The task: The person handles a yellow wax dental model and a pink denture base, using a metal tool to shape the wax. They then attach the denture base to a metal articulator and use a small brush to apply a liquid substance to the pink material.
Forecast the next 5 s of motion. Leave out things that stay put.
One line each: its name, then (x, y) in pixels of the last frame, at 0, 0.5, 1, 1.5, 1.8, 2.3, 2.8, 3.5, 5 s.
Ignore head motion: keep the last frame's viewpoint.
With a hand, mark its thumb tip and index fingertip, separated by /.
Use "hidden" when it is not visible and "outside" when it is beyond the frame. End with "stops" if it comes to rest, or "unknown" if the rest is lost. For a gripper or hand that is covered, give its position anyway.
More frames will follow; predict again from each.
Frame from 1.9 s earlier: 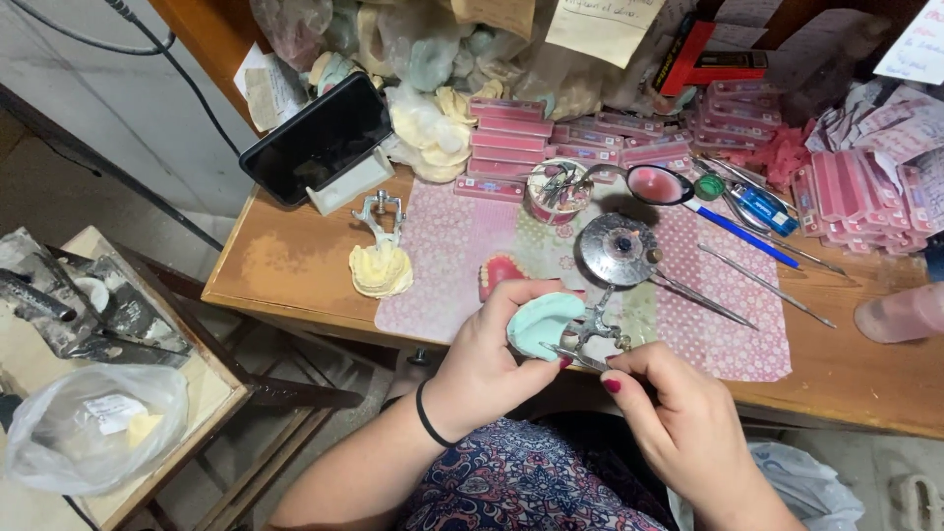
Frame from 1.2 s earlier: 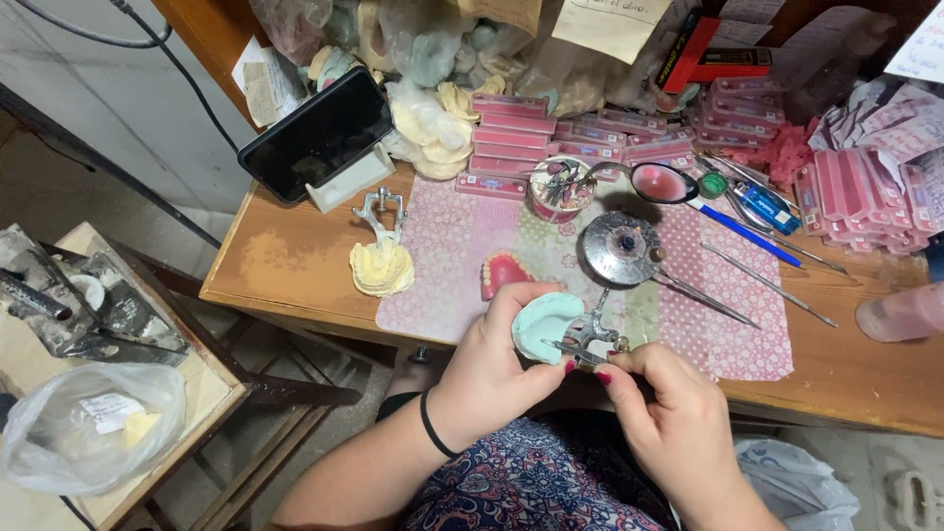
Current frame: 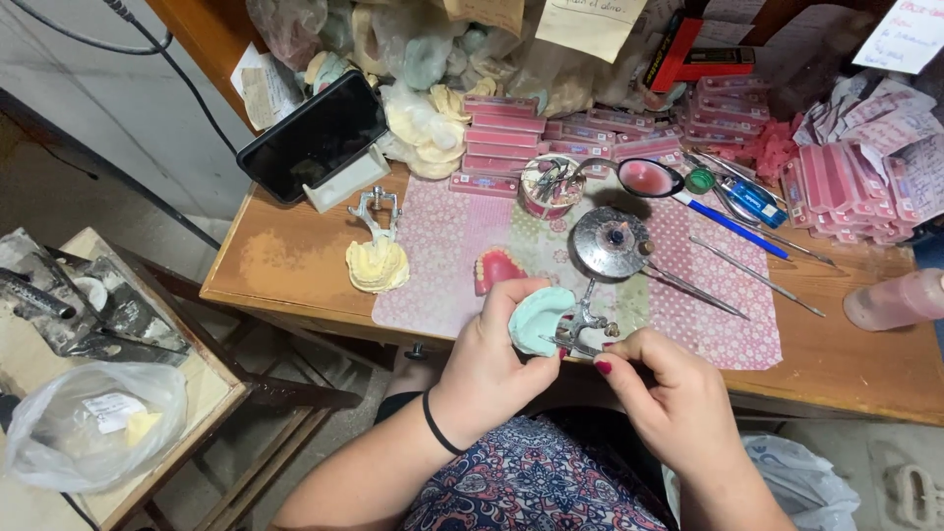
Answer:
teal dental cast on metal articulator: (544, 320) (549, 317) (593, 349) (437, 281) (364, 290) (366, 284) (472, 304) (500, 315) (550, 324)
pink wax denture with teeth: (497, 270) (497, 270) (497, 270) (497, 270) (497, 270) (496, 274) (494, 312) (511, 323) (533, 312)
flat-handled steel scraping tool: (580, 347) (581, 341) (760, 287) (770, 299) stops
left hand: (554, 354)/(541, 288) (563, 351)/(543, 285) (594, 336)/(616, 335) (461, 317)/(431, 247) (411, 320)/(354, 245) (408, 312)/(366, 239) (485, 341)/(497, 261) (525, 332)/(526, 291) (530, 310)/(525, 291)
right hand: (606, 361)/(611, 367) (598, 359)/(609, 361) (776, 307)/(780, 302) (702, 330)/(696, 309) (490, 446)/(482, 372) (503, 279)/(501, 249) (504, 297)/(510, 280) (526, 322)/(525, 303) (595, 333)/(598, 316)

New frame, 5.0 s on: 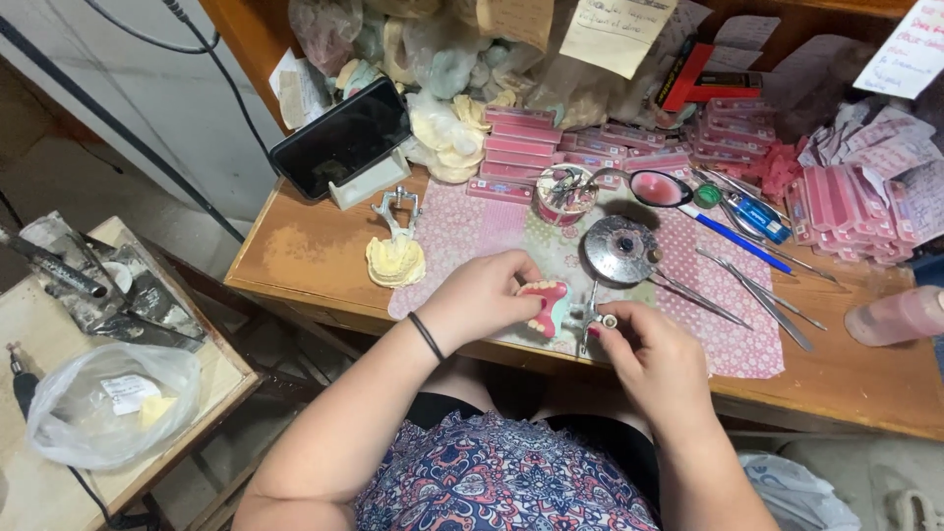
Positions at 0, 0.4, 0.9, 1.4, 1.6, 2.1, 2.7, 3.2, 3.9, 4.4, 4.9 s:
teal dental cast on metal articulator: (561, 313) (577, 305) (589, 308) stops
pink wax denture with teeth: (543, 305) (556, 294) (581, 291) (610, 237) (597, 241) (613, 258) (604, 264) stops
pink plastic torch bottle: (898, 317) (898, 317) (898, 317) (918, 316) (890, 322) (637, 318) (646, 313) (649, 316) (643, 315) (645, 314) (633, 314)
left hand: (541, 303)/(535, 286) (559, 320)/(552, 269) (562, 318)/(568, 297) (574, 263)/(575, 253) (564, 251)/(572, 244) (580, 270)/(584, 272) (573, 276)/(577, 276) (569, 271)/(582, 273) (582, 287)/(582, 278) stops
right hand: (602, 329)/(605, 313) (604, 324)/(613, 314) (725, 313)/(713, 334) (881, 321)/outside (840, 319)/(927, 321) (609, 348)/(660, 294) (619, 331)/(667, 292) (625, 331)/(667, 295) (626, 331)/(660, 297) (633, 328)/(661, 297) (617, 331)/(647, 299)

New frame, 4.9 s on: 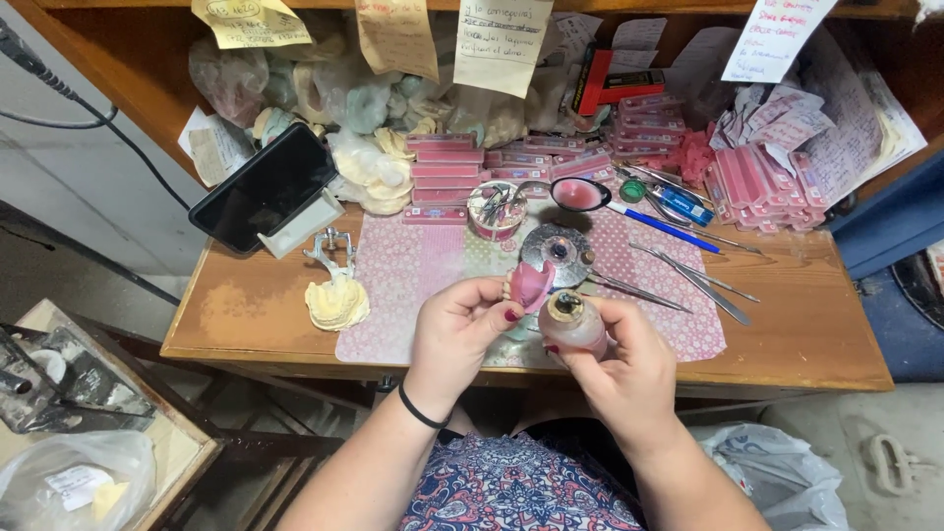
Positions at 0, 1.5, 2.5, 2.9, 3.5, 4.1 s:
teal dental cast on metal articulator: (519, 335) (519, 335) (519, 335) (519, 335) (519, 335) (522, 312)
pink wax denture with teeth: (529, 285) (533, 288) (524, 287) (491, 287) (509, 311) (508, 312)
pink plastic torch bottle: (571, 324) (586, 320) (629, 317) (824, 282) (814, 280) (814, 280)
left hand: (520, 309)/(519, 293) (518, 303)/(519, 302) (513, 314)/(514, 291) (484, 319)/(486, 303) (499, 329)/(505, 308) (504, 324)/(499, 313)
right hand: (557, 344)/(580, 309) (573, 328)/(592, 304) (608, 336)/(640, 301) (803, 286)/(853, 271) (669, 329)/(679, 323) (571, 328)/(568, 315)

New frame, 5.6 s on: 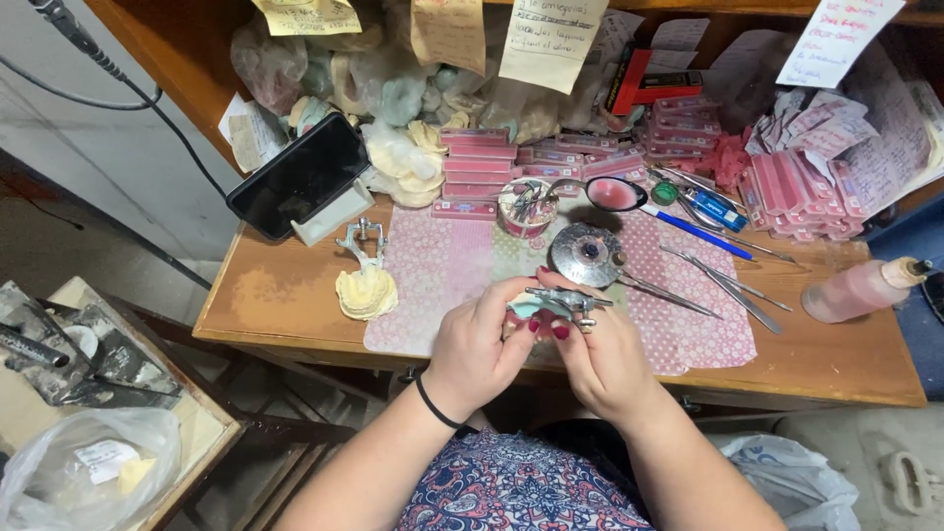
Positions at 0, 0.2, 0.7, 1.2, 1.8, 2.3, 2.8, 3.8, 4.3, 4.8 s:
teal dental cast on metal articulator: (537, 305) (536, 308) (555, 321) (561, 313) (561, 313) (538, 301) (550, 305) (557, 312) (560, 314) (509, 301)
pink wax denture with teeth: (534, 326) (533, 330) (533, 330) (534, 330) (541, 331) (527, 322) (538, 324) (542, 331) (543, 331) (503, 317)
left hand: (532, 321)/(531, 285) (534, 326)/(535, 296) (536, 334)/(549, 305) (537, 330)/(549, 299) (540, 327)/(547, 299) (522, 316)/(528, 289) (538, 324)/(538, 287) (537, 341)/(536, 302) (536, 339)/(537, 310) (493, 316)/(495, 283)
right hand: (553, 322)/(538, 305) (555, 325)/(545, 323) (549, 332)/(550, 288) (557, 325)/(547, 277) (558, 323)/(547, 283) (575, 325)/(551, 304) (564, 314)/(551, 317) (557, 317)/(545, 342) (560, 307)/(537, 335) (617, 328)/(618, 288)

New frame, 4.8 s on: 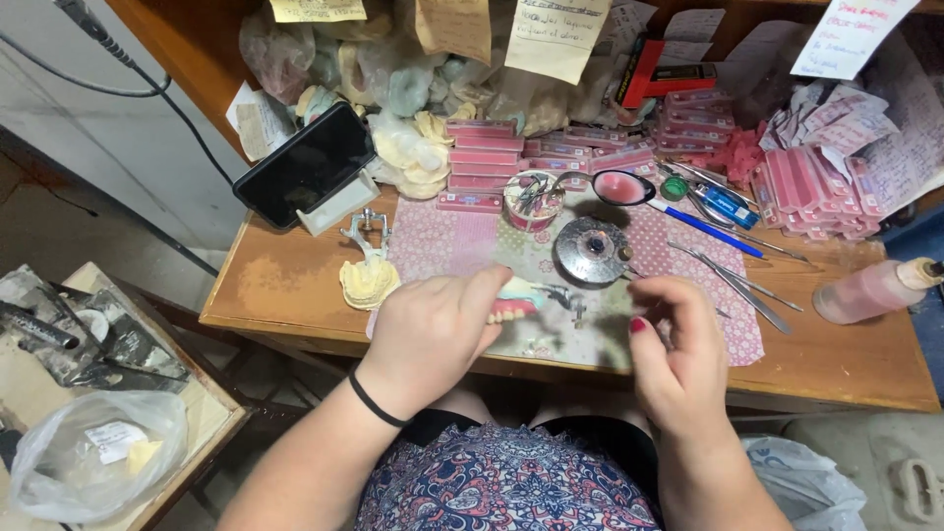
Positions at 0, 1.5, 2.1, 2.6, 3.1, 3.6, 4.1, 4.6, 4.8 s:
teal dental cast on metal articulator: (515, 295) (342, 307) (474, 268) (563, 240) (564, 252) (570, 262) (569, 263) stops
pink wax denture with teeth: (509, 311) (345, 335) (476, 292) (561, 259) (561, 268) (565, 278) (565, 280) (565, 285) (565, 289)
slim steel wax spatula: (679, 295) (679, 295) (679, 295) (679, 295) (692, 242) (687, 184) (673, 200) stops
round metal alcohol burner: (593, 251) (593, 251) (597, 253) (611, 237) (600, 235) stops
left hand: (498, 310)/(502, 277) (350, 315)/(318, 281) (471, 286)/(471, 248) (553, 256)/(561, 222) (558, 274)/(566, 237) (558, 277)/(569, 245) stops
right hand: (625, 326)/(627, 285) (417, 402)/(430, 312) (585, 297)/(632, 236) (590, 275)/(652, 221) (697, 294)/(690, 290) (668, 241)/(663, 229) (683, 249)/(669, 240) stops

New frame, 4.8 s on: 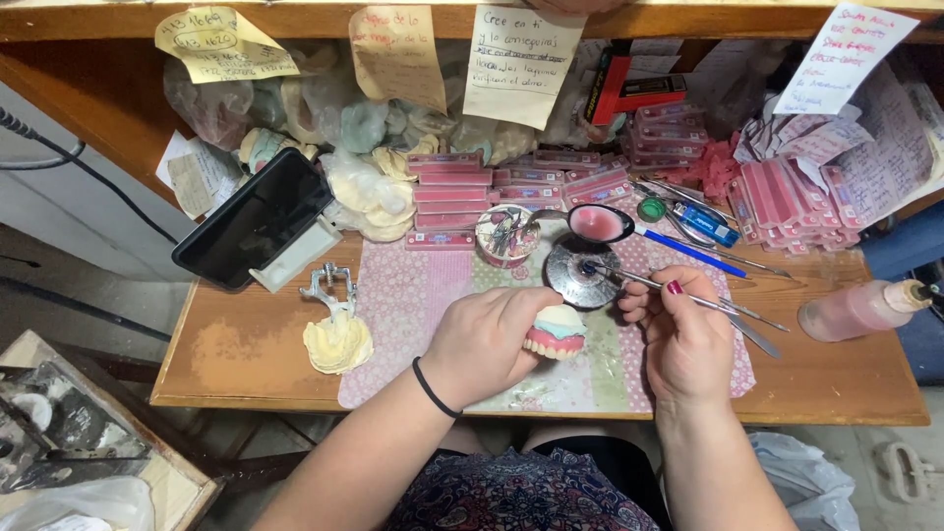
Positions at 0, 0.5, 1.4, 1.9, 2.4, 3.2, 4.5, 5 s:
pink wax denture with teeth: (553, 344) (554, 346) (555, 346) (555, 345) (555, 342) (553, 340) (534, 311) (536, 314)
slim steel wax spatula: (670, 291) (696, 270) (683, 268) (667, 279) (661, 335) (671, 363) (675, 291) (671, 337)
left hand: (550, 333)/(551, 300) (554, 339)/(553, 306) (548, 337)/(554, 307) (548, 337)/(553, 306) (536, 343)/(550, 305) (528, 348)/(552, 304) (549, 322)/(551, 284) (532, 302)/(549, 290)
right hand: (670, 285)/(660, 277) (696, 264)/(681, 259) (707, 271)/(683, 262) (688, 279)/(666, 271) (686, 331)/(666, 326) (679, 369)/(666, 359) (684, 286)/(663, 277) (641, 330)/(627, 314)

